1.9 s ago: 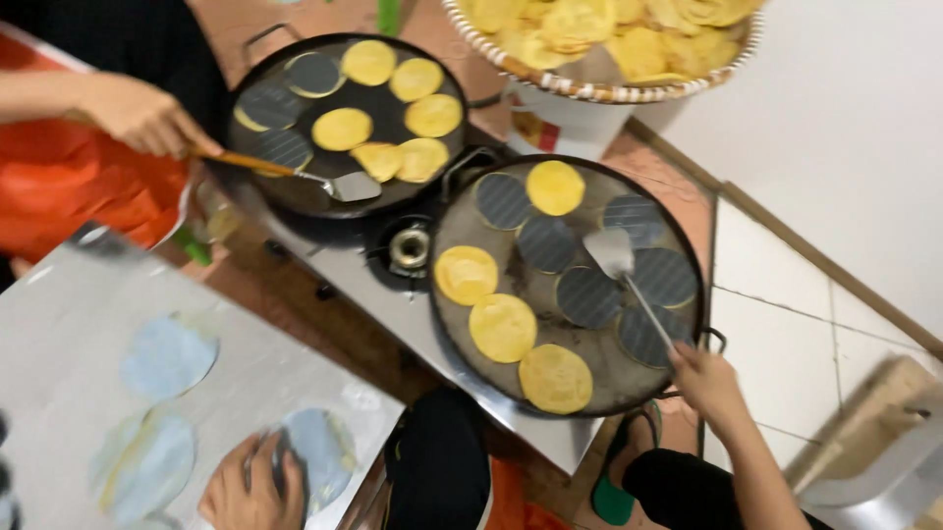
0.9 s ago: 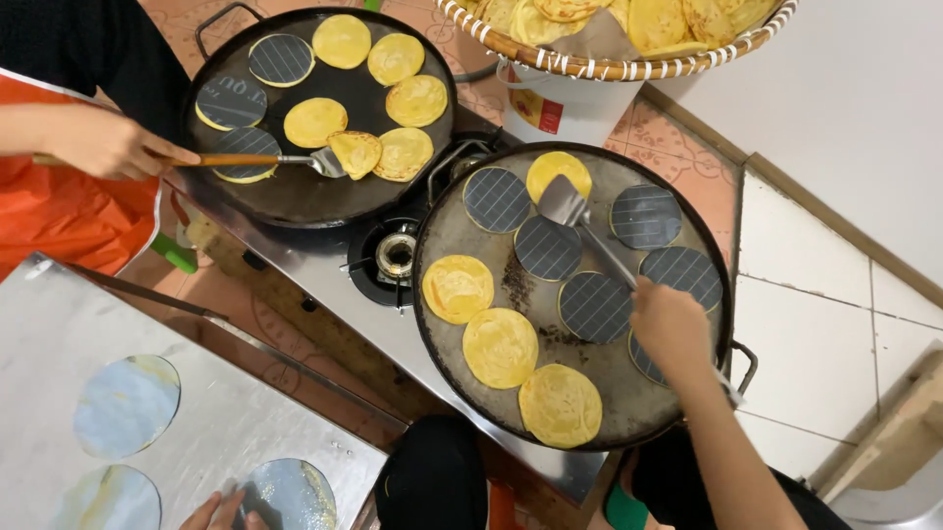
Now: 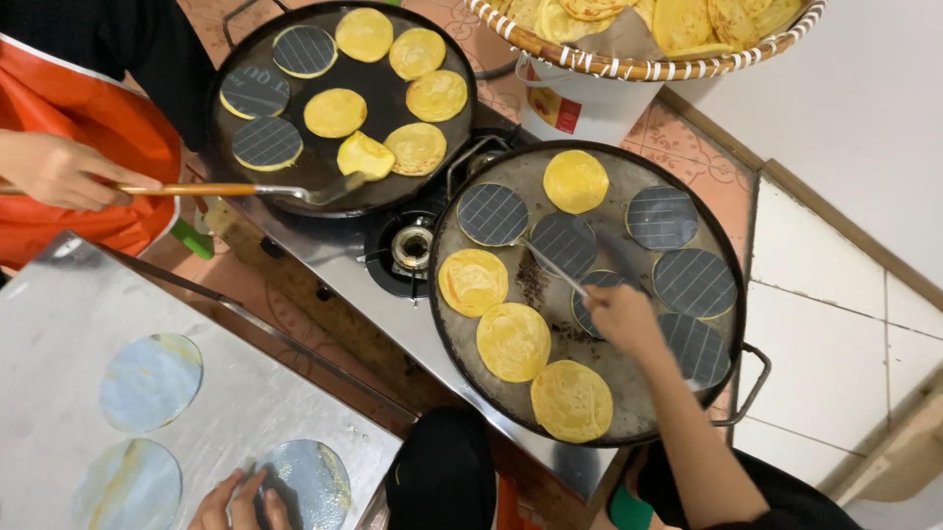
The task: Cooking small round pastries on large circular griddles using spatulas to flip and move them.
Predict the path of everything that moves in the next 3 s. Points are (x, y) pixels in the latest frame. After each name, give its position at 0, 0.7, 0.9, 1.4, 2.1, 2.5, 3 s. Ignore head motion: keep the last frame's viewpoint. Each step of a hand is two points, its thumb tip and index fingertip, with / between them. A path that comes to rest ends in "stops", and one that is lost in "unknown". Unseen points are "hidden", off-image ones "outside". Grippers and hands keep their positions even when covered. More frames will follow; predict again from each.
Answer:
long steel spatula: (567, 280) (624, 369) (642, 406) (652, 435) (652, 415) stops
round striped liner disc: (492, 215) (489, 347) (523, 388) (600, 395) (630, 326) (631, 318) (629, 305)
round yellow pastry: hidden hidden hidden (579, 361) (590, 337) (595, 323) (605, 298)
left hand: (266, 481)/(257, 471) (496, 373)/(501, 374) (479, 412)/(515, 407) (562, 378)/(565, 401) (571, 337)/(585, 358) (564, 333)/(592, 342) (592, 321)/(614, 314)
right hand: (588, 303)/(580, 294) (701, 428)/(676, 403) (739, 480)/(706, 450) outside/(717, 486) (710, 502)/(693, 458) (704, 501)/(684, 461) (700, 505)/(687, 464)

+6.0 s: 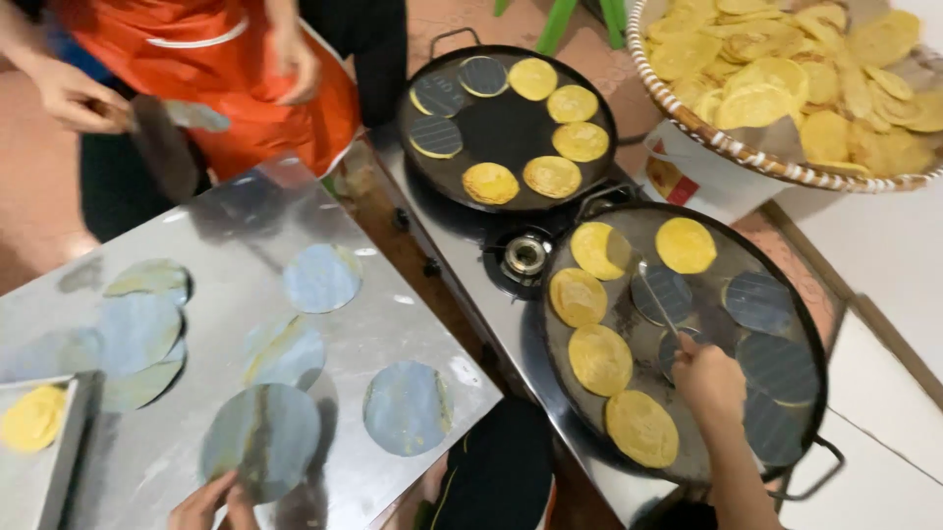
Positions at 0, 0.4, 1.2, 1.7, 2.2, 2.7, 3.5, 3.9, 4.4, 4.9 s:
long steel spatula: (663, 314) (747, 323) (848, 423) (828, 394) (757, 390) (788, 481) (833, 527) (781, 528) (781, 455) (652, 355)
round striped liner disc: (261, 440) (257, 511) hidden hidden hidden hidden hidden hidden hidden hidden
round striped liner disc: (662, 293) (662, 293) (662, 293) (647, 286) (642, 285) (591, 311) (674, 350) (663, 351) (613, 318) (573, 295)
round yellow pastry: hidden hidden hidden hidden (646, 289) (599, 317) (678, 354) (666, 355) (620, 322) (580, 303)
left hand: (238, 477)/(239, 468) (234, 515)/(215, 502) (657, 322)/(646, 325) (630, 321)/(624, 322) (626, 271)/(627, 276) (572, 300)/(578, 303) (659, 341)/(661, 342) (649, 340)/(649, 338) (597, 307)/(601, 308) (553, 300)/(558, 291)
right hand: (688, 358)/(681, 342) (758, 415)/(759, 377) (844, 468)/(845, 449) (828, 454)/(821, 436) (765, 462)/(764, 439) outside/(820, 528) outside outside outside/(810, 491) (670, 408)/(667, 379)

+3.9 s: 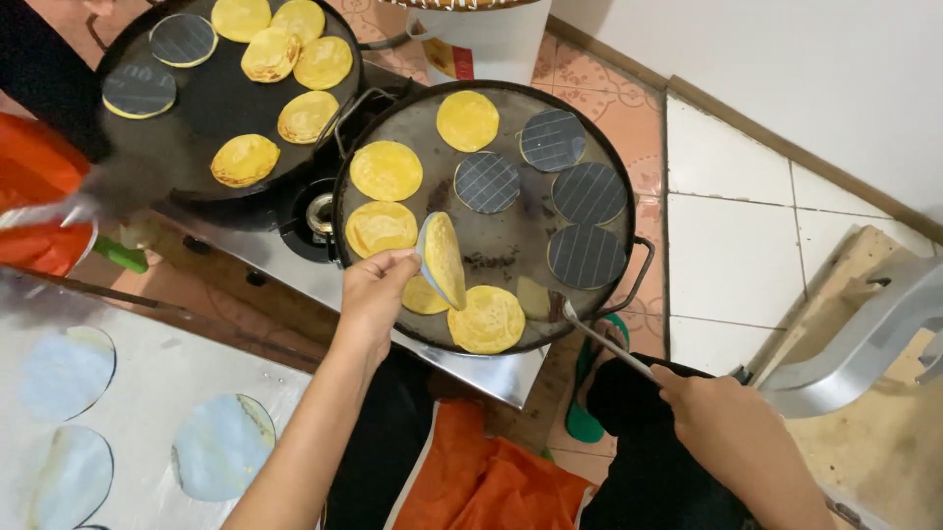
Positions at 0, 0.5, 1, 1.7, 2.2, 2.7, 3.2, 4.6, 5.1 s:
long steel spatula: (616, 350) (587, 290) (459, 257) (490, 291) (589, 300) (523, 324) (494, 290) (649, 335) (582, 345)
round striped liner disc: (429, 261) (360, 257) (291, 264) (293, 270) (302, 269) (321, 252) (325, 249) (497, 272) (528, 255)
round yellow pastry: (380, 230) (380, 230) (376, 226) (376, 196) stops
round yellow pastry: (423, 291) (423, 291) (423, 291) (408, 267) (393, 251) stops
round yellow pastry: (485, 319) (485, 319) (485, 319) (485, 319) (485, 319) (422, 309) stops
round yellow pastry: (443, 259) (388, 251) (337, 266) (343, 267) (352, 263) (361, 249) (359, 247) (500, 273) (537, 265)
left hand: (416, 256)/(424, 251) (345, 254)/(354, 251) (283, 276)/(290, 262) (283, 271)/(292, 267) (289, 269)/(300, 265) (308, 256)/(320, 254) (311, 254)/(321, 248) (487, 271)/(497, 274) (526, 257)/(526, 263)
right hand: (673, 402)/(658, 371) (651, 344)/(621, 308) (496, 298)/(481, 272) (557, 321)/(522, 288) (648, 326)/(623, 316) (571, 359)/(555, 340) (523, 327)/(516, 297) (705, 419)/(697, 384) (616, 403)/(615, 376)

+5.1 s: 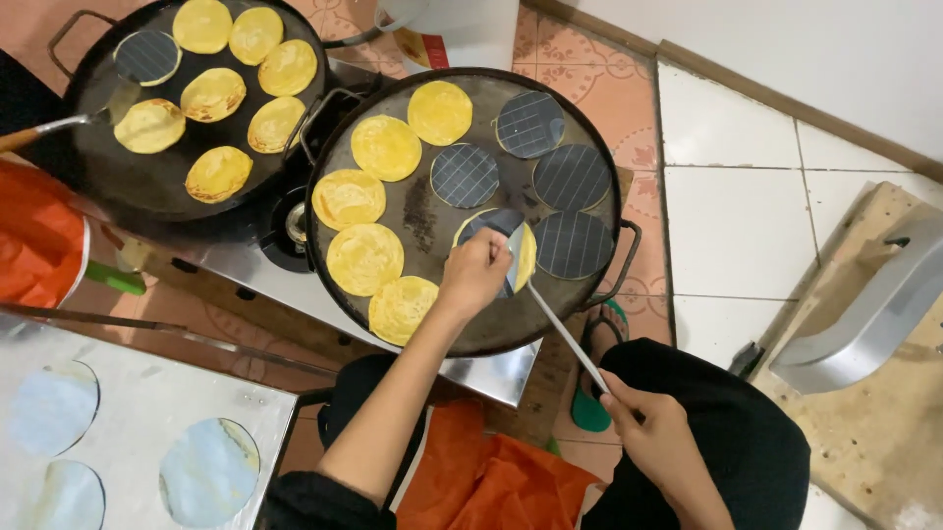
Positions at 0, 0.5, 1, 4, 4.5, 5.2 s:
long steel spatula: (567, 339) (564, 352) (591, 314) (618, 157) (569, 190) (634, 277)
round striped liner disc: (502, 250) (477, 261) (236, 368) hidden hidden hidden
round striped liner disc: (529, 124) (529, 124) (529, 124) (529, 124) (508, 128) (497, 196)
round yellow pastry: (522, 256) (505, 264) (500, 285) (507, 320) stops
left hand: (502, 252)/(503, 258) (460, 259)/(455, 252) (196, 412)/(180, 421) unknown
right hand: (604, 397)/(604, 368) (602, 405)/(592, 428) (656, 362)/(634, 331) (646, 190)/(650, 184) (588, 217)/(593, 214) (699, 326)/(690, 301)

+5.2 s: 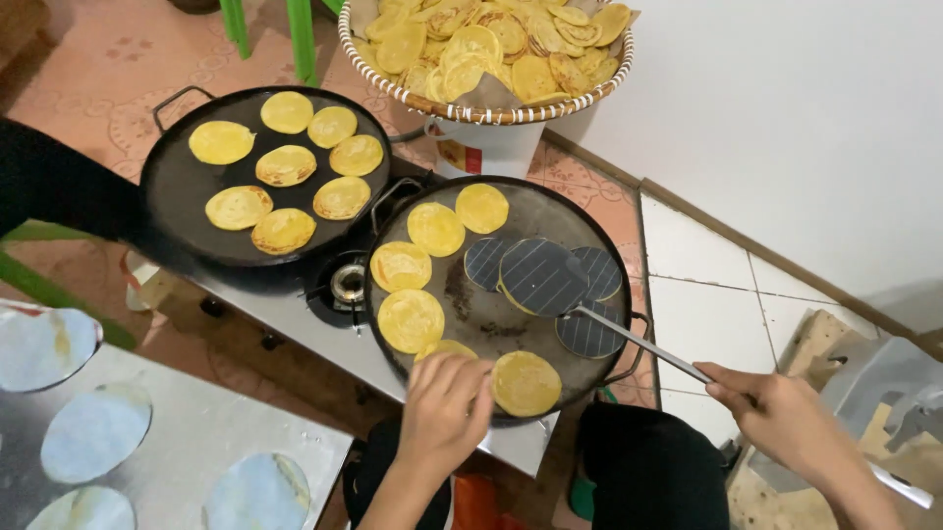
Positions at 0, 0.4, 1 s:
long steel spatula: (656, 350) (635, 437) (593, 421)
round striped liner disc: (542, 277) (506, 342) (486, 328)
left hand: (487, 383)/(493, 370) (508, 373)/(509, 406) (486, 316)/(493, 310)
right hand: (711, 392)/(699, 373) (699, 491)/(683, 449) (645, 481)/(634, 449)

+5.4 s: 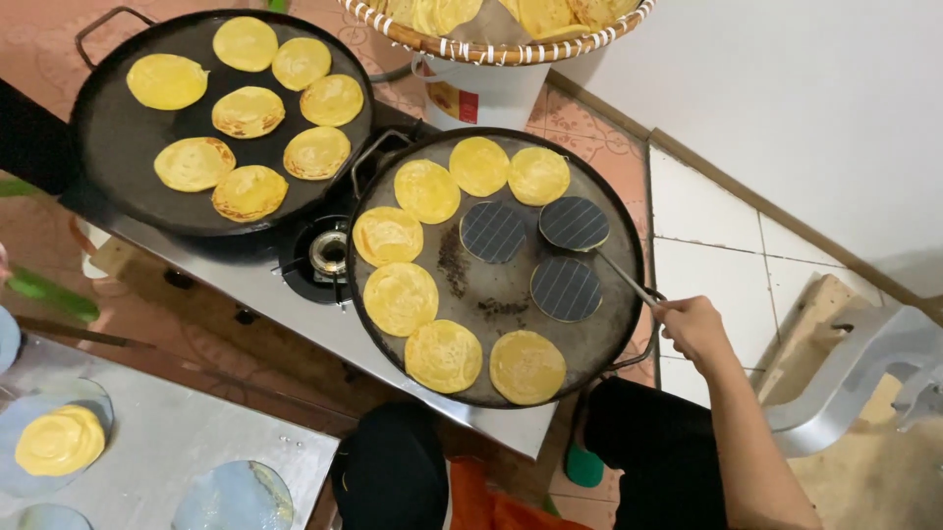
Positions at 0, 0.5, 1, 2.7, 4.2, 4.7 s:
long steel spatula: (634, 286) (667, 337) (651, 425) (704, 308) (694, 374) (650, 341)
round striped liner disc: (573, 224) (559, 244) (511, 334) hidden hidden hidden
round striped liner disc: (566, 289) (566, 289) (566, 289) (566, 289) (548, 271) (536, 267)
right hand: (660, 311)/(661, 308) (721, 384)/(710, 381) (732, 490)/(708, 458) (741, 343)/(726, 328) (734, 418)/(722, 404) (683, 360)/(672, 353)

